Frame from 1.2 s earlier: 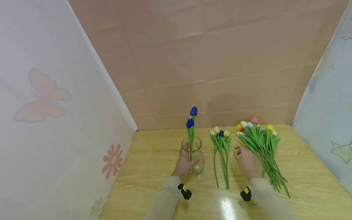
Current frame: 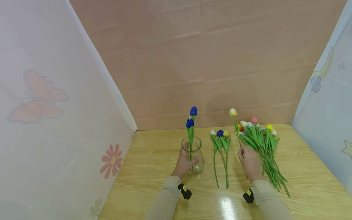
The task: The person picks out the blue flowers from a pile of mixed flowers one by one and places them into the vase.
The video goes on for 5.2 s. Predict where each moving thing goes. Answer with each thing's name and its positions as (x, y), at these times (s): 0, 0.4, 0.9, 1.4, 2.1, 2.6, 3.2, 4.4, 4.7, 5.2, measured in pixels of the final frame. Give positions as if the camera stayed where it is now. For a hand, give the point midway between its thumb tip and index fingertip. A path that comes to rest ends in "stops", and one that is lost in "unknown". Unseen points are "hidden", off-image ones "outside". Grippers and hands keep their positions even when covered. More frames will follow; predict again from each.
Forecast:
pale yellow tulip: (240, 144) (245, 152) (244, 158) stops
white tulip: (215, 158) (215, 158) (215, 158) (215, 158) (222, 153) (237, 141) (243, 153) (245, 155) stops
right hand: (244, 148) (250, 156) (249, 161) (227, 160) (225, 153) (240, 145) (246, 155) (219, 160) (221, 161) (225, 151)

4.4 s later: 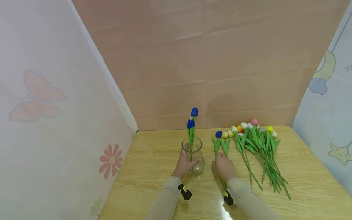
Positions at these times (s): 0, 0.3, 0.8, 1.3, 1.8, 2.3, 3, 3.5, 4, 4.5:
blue tulip: (217, 159) (217, 159) (225, 152) (225, 144) (218, 148) (197, 134) (189, 143) (188, 144) (190, 142) (194, 140)
left hand: (197, 152) (197, 152) (197, 152) (188, 144) (216, 141) (197, 130) (190, 138) (188, 139) (191, 155) (199, 155)
right hand: (220, 161) (221, 162) (225, 152) (229, 151) (224, 155) (221, 158) (228, 158) (229, 160) (230, 161) (231, 162)

